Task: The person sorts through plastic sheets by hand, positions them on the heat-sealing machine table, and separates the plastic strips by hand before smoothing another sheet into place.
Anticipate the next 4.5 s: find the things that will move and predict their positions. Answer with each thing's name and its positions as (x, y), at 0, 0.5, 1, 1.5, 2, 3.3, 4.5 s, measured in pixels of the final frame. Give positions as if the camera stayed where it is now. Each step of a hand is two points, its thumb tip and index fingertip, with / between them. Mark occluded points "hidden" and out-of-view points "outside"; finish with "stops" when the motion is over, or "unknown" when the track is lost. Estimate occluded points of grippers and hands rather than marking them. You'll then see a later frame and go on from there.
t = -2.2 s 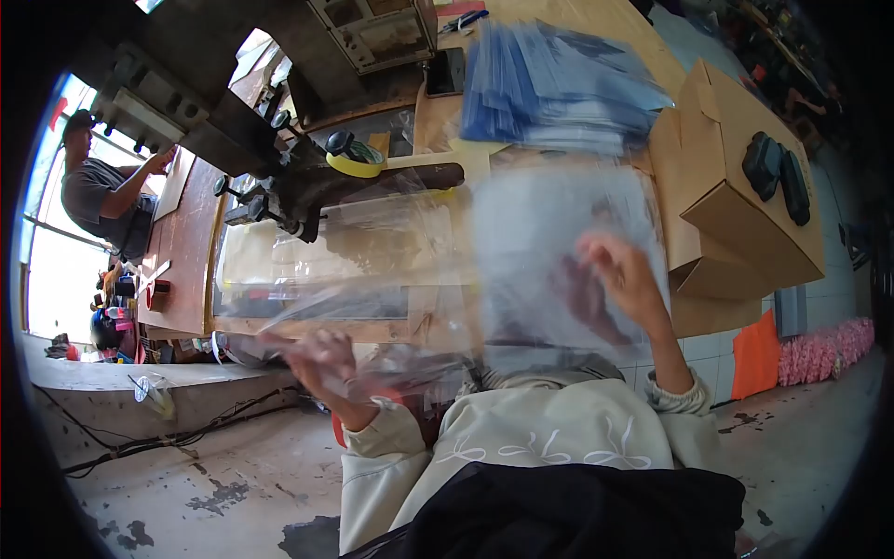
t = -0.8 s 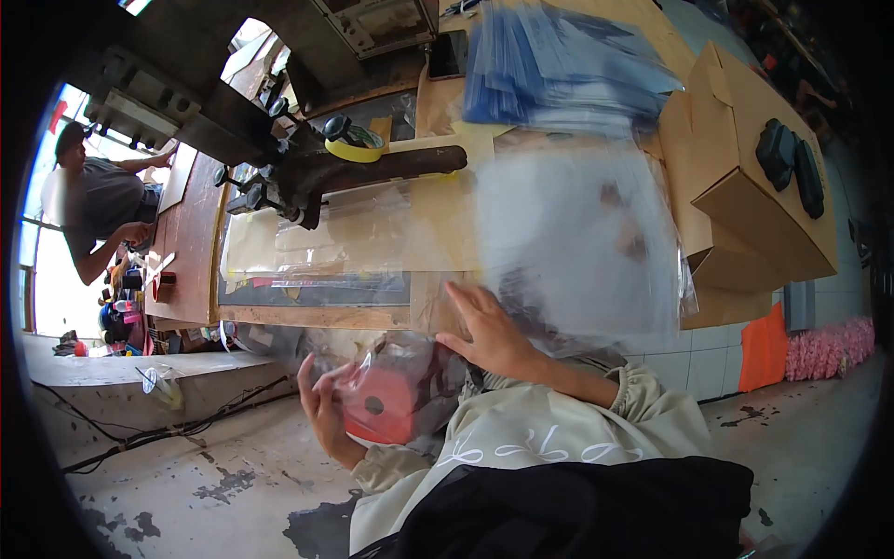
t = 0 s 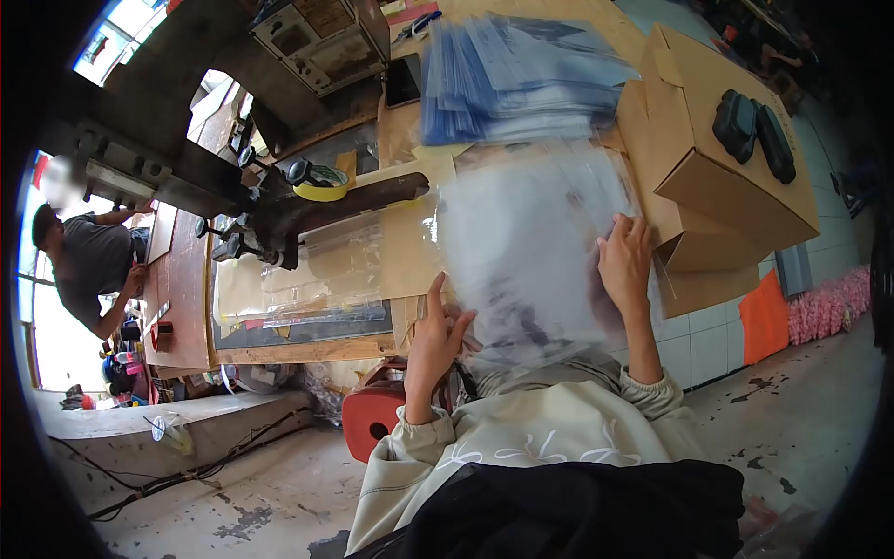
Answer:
stack of clear plastic sheets: (531, 252) (538, 249) (534, 247) (540, 246) (537, 249) (542, 277) (528, 249)
left hand: (469, 314)/(442, 277) (468, 307)/(442, 269) (469, 306)/(443, 268) (466, 304)/(440, 269) (467, 303)/(438, 268) (468, 314)/(448, 280) (422, 336)/(438, 317)
right hand: (602, 241)/(618, 216) (588, 236)/(610, 197) (584, 225)/(604, 202) (577, 219)/(593, 197) (556, 242)/(561, 229) (615, 284)/(629, 242) (613, 312)/(610, 279)

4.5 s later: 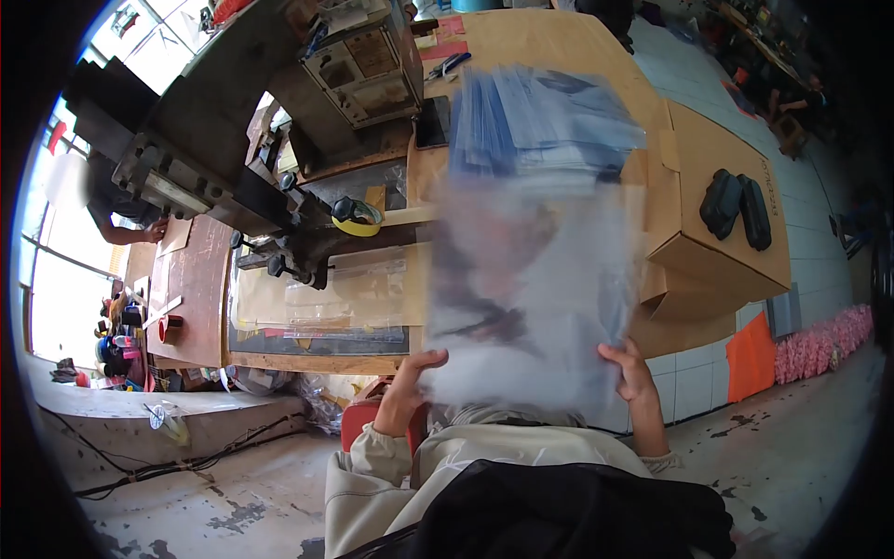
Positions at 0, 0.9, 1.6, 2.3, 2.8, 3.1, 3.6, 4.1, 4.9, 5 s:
stack of clear plastic sheets: (534, 296) (544, 302) (523, 249) (532, 245) (539, 239) (525, 228) (505, 230) (501, 249) (515, 293) (516, 293)
left hand: (438, 361)/(451, 345) (507, 320)/(499, 285) (435, 284)/(406, 264) (430, 298)/(374, 253) (453, 292)/(443, 275) (458, 296)/(451, 283) (441, 299)/(438, 290) (444, 313)/(442, 301) (466, 306)/(458, 289) (465, 305)/(457, 289)
right hand: (599, 354)/(600, 325) (601, 326)/(609, 305) (587, 290)/(613, 270) (608, 276)/(626, 260) (574, 288)/(609, 264) (583, 248)/(587, 238) (566, 279)/(576, 270) (569, 296)/(585, 280) (588, 302)/(597, 286) (589, 303)/(594, 285)

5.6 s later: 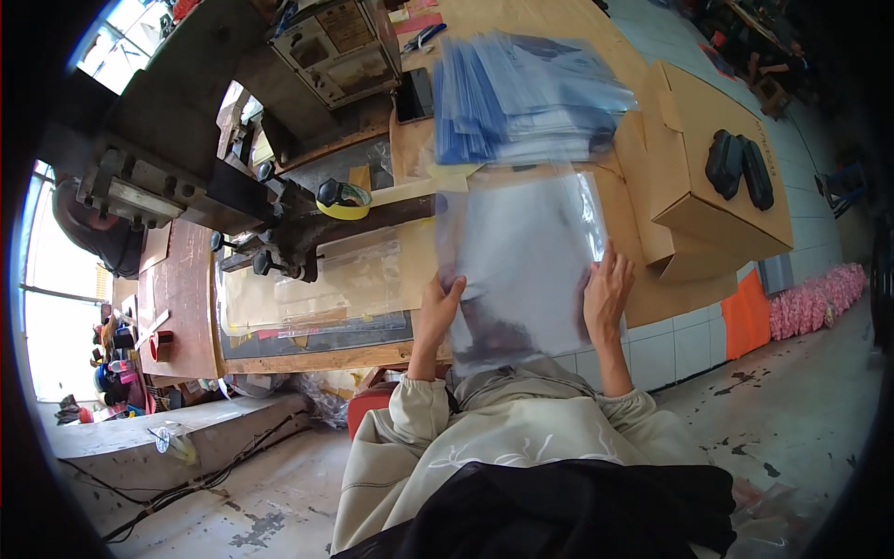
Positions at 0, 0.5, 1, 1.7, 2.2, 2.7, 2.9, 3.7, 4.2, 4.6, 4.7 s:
stack of clear plastic sheets: (520, 266) (521, 268) (527, 268) (531, 278) (583, 227) (560, 215) (555, 209) (528, 276) stops
left hand: (463, 278)/(452, 263) (464, 274)/(453, 263) (466, 281)/(455, 261) (468, 284)/(468, 268) (486, 286)/(471, 262) (475, 263)/(453, 225) (465, 249)/(458, 226) (445, 251)/(453, 229) (436, 240)/(435, 214) (443, 239)/(433, 211) (446, 240)/(430, 211)
right hand: (595, 266)/(606, 243) (598, 264)/(597, 244) (609, 301)/(626, 273) (594, 271)/(607, 246) (621, 271)/(628, 257) (635, 255)/(665, 240) (631, 244)/(655, 233) (597, 266)/(609, 245) (612, 258)/(612, 252) (589, 278)/(584, 270) (593, 288)/(586, 276)

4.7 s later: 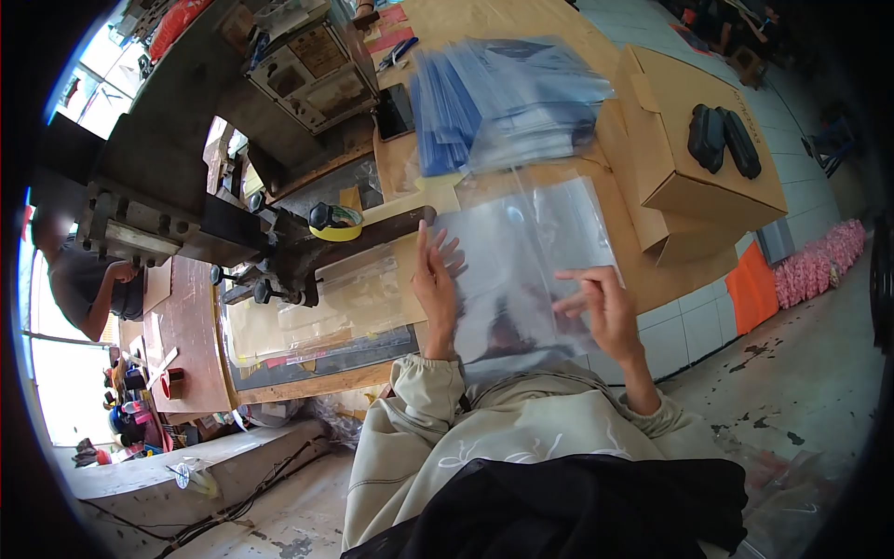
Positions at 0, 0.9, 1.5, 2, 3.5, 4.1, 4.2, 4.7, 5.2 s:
stack of clear plastic sheets: (522, 277) (532, 280) (534, 174) (522, 207) (514, 77) (499, 94) stops
left hand: (440, 250)/(421, 223) (451, 274)/(439, 257) (437, 265)/(428, 244) (441, 284)/(432, 262) (391, 417)/(386, 414) (506, 412)/(502, 409) (506, 412)/(501, 408) (477, 397)/(475, 395) (457, 405)/(458, 410)
right hand: (589, 279)/(581, 269) (595, 274)/(609, 258) (622, 236)/(633, 214) (567, 221)/(577, 211) (470, 105)/(443, 71) (428, 386)/(398, 357) (431, 378)/(399, 357) (414, 380)/(392, 338) (419, 376)/(386, 344)

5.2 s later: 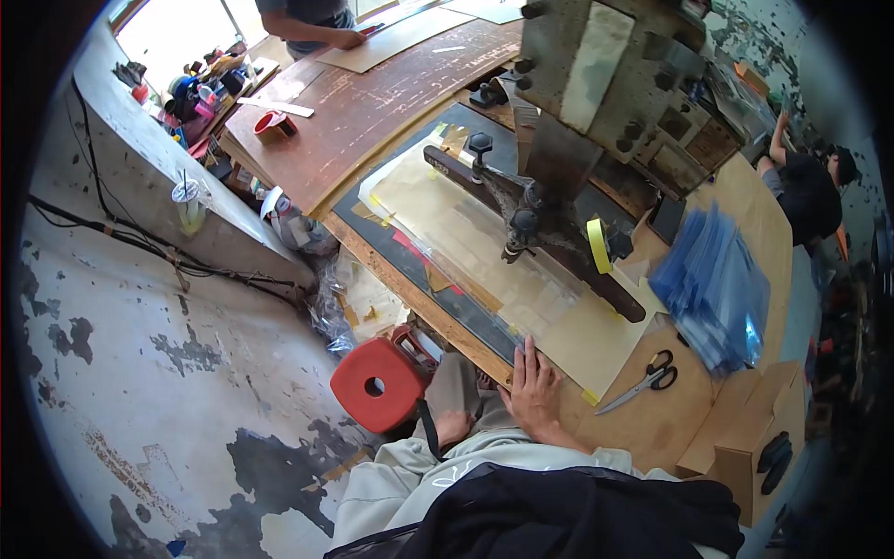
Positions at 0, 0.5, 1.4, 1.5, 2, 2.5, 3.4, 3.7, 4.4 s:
red plastic stool: (376, 386) (376, 386) hidden hidden hidden hidden (395, 331) hidden hidden
left hand: (474, 421)/(466, 423) (463, 397)/(452, 396) (430, 250)/(419, 219) (427, 257)/(421, 224) (368, 258)/(385, 248) (356, 266)/(370, 256) (399, 328)/(413, 320) (409, 278)/(421, 266) (422, 244)/(433, 228)
right hand: (503, 389)/(522, 350) (505, 390)/(518, 347) (510, 383)/(516, 349) (512, 378)/(516, 350) (510, 385)/(510, 355) (485, 380)/(496, 348) (514, 327)/(535, 322) (515, 299)/(537, 289) (513, 297)/(526, 292)

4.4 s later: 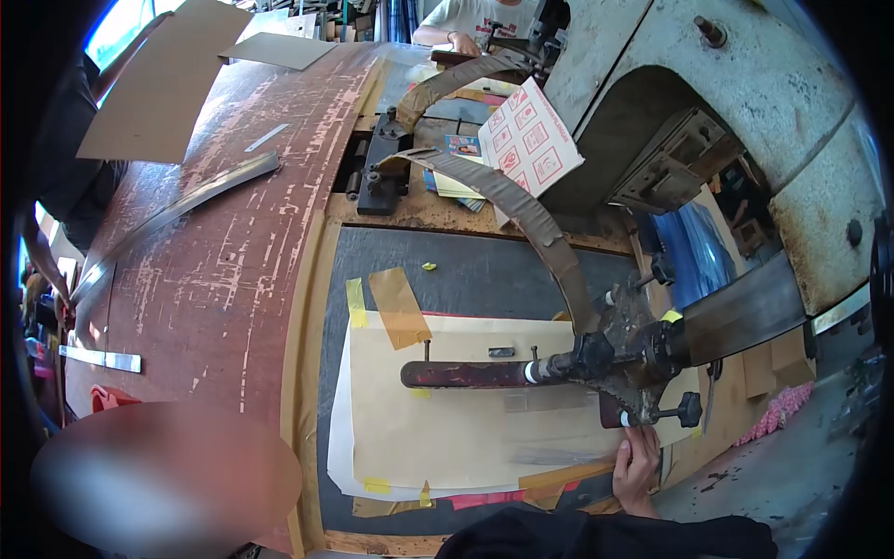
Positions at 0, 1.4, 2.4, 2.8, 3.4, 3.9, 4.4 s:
red plastic stool: hidden (479, 494) (505, 526) (522, 547) stops
left hand: (439, 452)/(435, 426) (481, 507)/(481, 497) outside/(566, 558) (543, 464)/(554, 438) (531, 459)/(545, 430) (511, 439)/(529, 419) (544, 468)/(540, 421)
right hand: (626, 444)/(629, 427) (604, 458)/(616, 432) (610, 474)/(609, 459) (637, 426)/(643, 409) (628, 432)/(642, 405) (625, 424)/(642, 394) (614, 438)/(642, 402)

